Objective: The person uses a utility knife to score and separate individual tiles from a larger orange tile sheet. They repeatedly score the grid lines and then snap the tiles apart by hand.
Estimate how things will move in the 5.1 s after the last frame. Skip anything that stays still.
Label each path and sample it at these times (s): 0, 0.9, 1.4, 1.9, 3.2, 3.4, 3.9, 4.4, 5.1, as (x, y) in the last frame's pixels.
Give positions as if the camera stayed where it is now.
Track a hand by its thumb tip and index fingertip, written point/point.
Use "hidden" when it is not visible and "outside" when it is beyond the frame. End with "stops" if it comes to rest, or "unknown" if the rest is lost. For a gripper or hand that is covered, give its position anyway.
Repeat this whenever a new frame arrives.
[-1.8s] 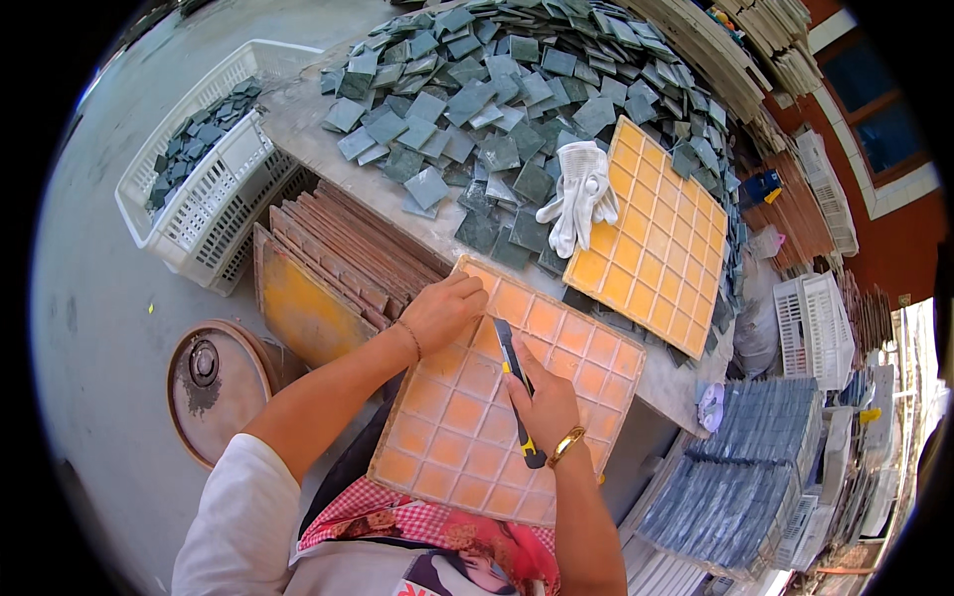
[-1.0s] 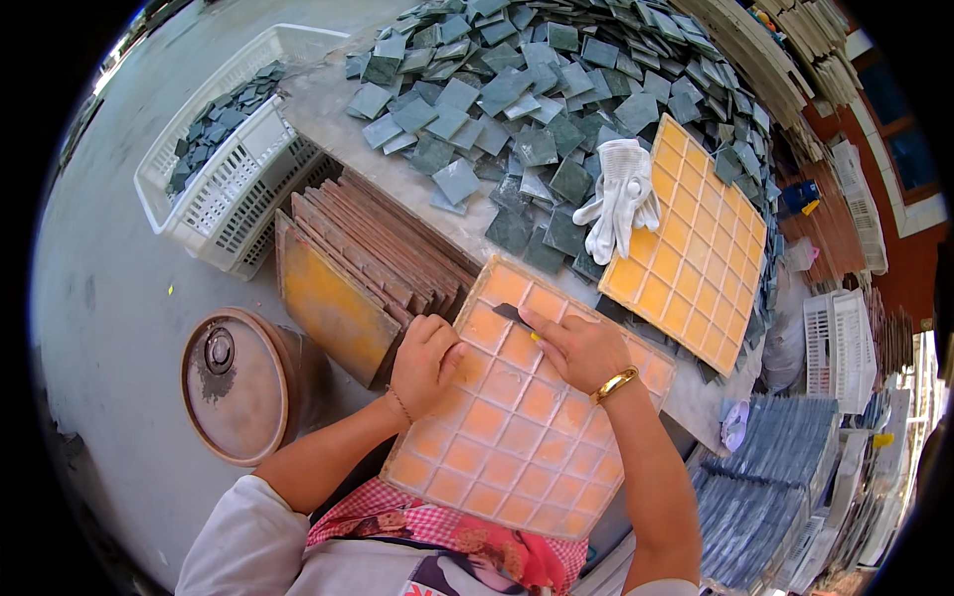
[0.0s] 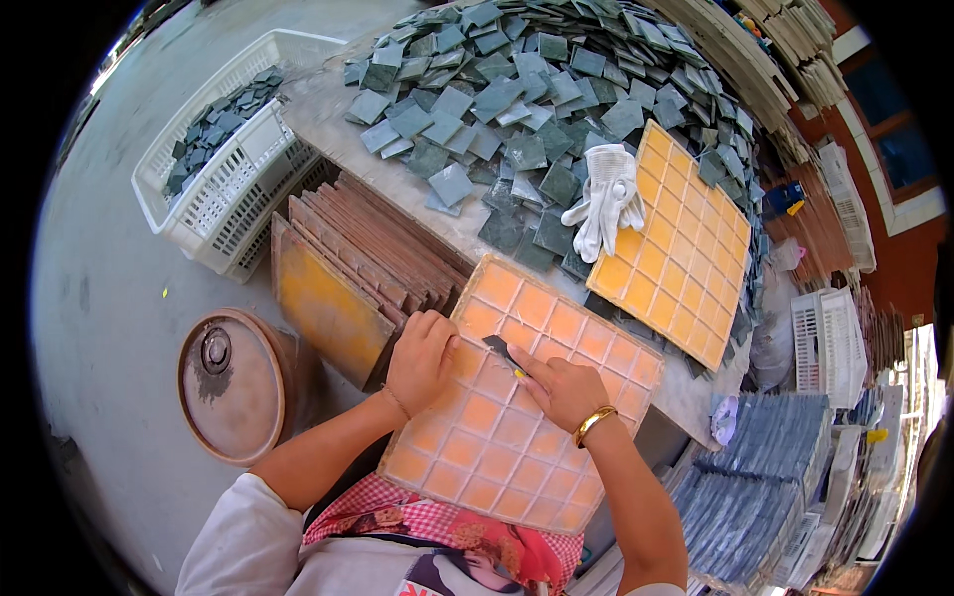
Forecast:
black and yellow utility knife: (520, 370) (534, 409) (521, 415) (490, 421) (549, 439) (558, 442) (544, 444) (562, 442) (612, 457)
pale orange grid tile sheet: (516, 399) (533, 395) (523, 397) (515, 406) (549, 412) (557, 416) (545, 420) (556, 410) (581, 414)
left hand: (455, 337)/(450, 337) (452, 348)/(448, 328) (440, 371)/(441, 353) (433, 375)/(437, 358) (486, 363)/(470, 365) (491, 365)/(475, 367) (480, 368)/(465, 370) (494, 370)/(488, 366) (583, 387)/(584, 383)
right hand: (527, 377)/(519, 343) (527, 397)/(543, 360) (514, 401)/(533, 368) (490, 407)/(513, 374) (546, 422)/(570, 391) (558, 423)/(578, 395) (542, 426)/(564, 399) (567, 423)/(588, 396) (613, 442)/(636, 416)

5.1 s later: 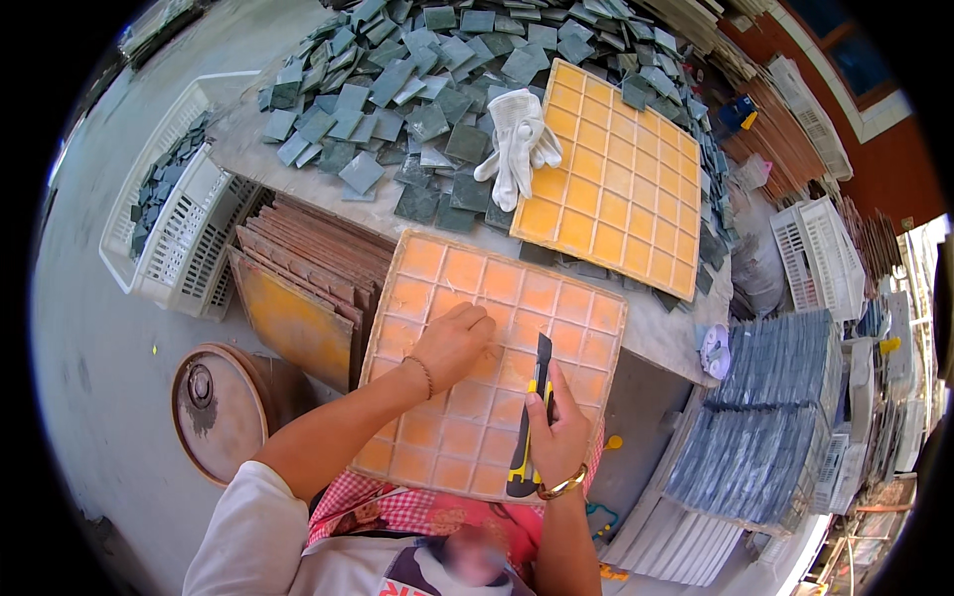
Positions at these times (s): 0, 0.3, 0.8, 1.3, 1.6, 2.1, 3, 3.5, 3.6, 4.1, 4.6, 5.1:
black and yellow utility knife: (534, 413) (506, 401) (472, 387) (461, 383) (455, 383) (431, 398) (486, 404) (510, 418) (521, 419) (516, 418) (443, 429) (370, 431)
pale orange grid tile sheet: (489, 368) (494, 369) (453, 359) (440, 350) (434, 352) (432, 357) (444, 370) (476, 372) (482, 370) (477, 371) (444, 372) (409, 372)
left hand: (486, 339)/(484, 334) (454, 317)/(441, 320) (419, 319)/(408, 326) (409, 312)/(399, 320) (406, 314)/(397, 320) (395, 315)/(389, 323) (440, 345)/(438, 338) (462, 345)/(466, 335) (453, 340)/(461, 328) (460, 343)/(464, 333) (329, 347)/(328, 329) (308, 384)/(318, 379)
right hand: (530, 395)/(556, 361) (499, 384)/(519, 346) (464, 368)/(485, 335) (456, 363)/(477, 330) (452, 364)/(473, 332) (426, 383)/(446, 348) (482, 385)/(510, 354) (508, 401)/(536, 366) (518, 402)/(546, 367) (510, 403)/(535, 367) (434, 420)/(445, 376) (367, 420)/(383, 382)

